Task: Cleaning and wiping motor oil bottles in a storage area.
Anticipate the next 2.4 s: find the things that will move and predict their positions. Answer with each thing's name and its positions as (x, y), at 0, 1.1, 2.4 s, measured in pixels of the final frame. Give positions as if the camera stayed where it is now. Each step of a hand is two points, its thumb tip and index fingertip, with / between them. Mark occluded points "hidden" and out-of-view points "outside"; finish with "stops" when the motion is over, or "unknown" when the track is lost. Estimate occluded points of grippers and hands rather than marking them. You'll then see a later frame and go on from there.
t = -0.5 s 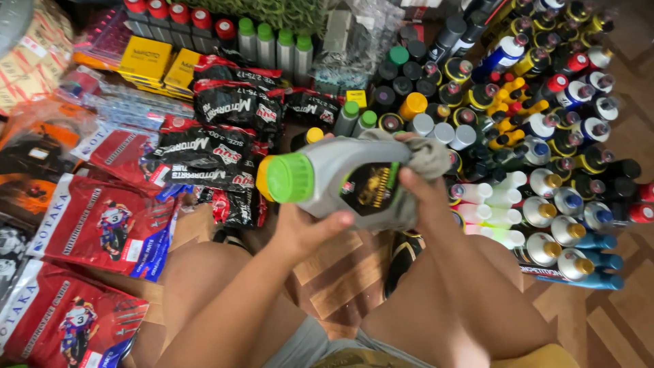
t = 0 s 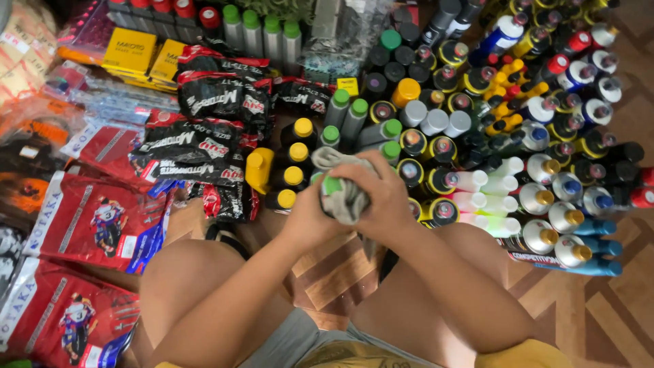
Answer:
grey motor oil bottle with green cap: (333, 196) (373, 141) (375, 126)
grey-green wiping cloth: (345, 186) (444, 160) (428, 162)
left hand: (359, 223)/(340, 173) (365, 149)/(345, 120) (341, 131)/(340, 98)
right hand: (332, 203)/(336, 167) (447, 132)/(454, 120) (426, 145)/(424, 133)

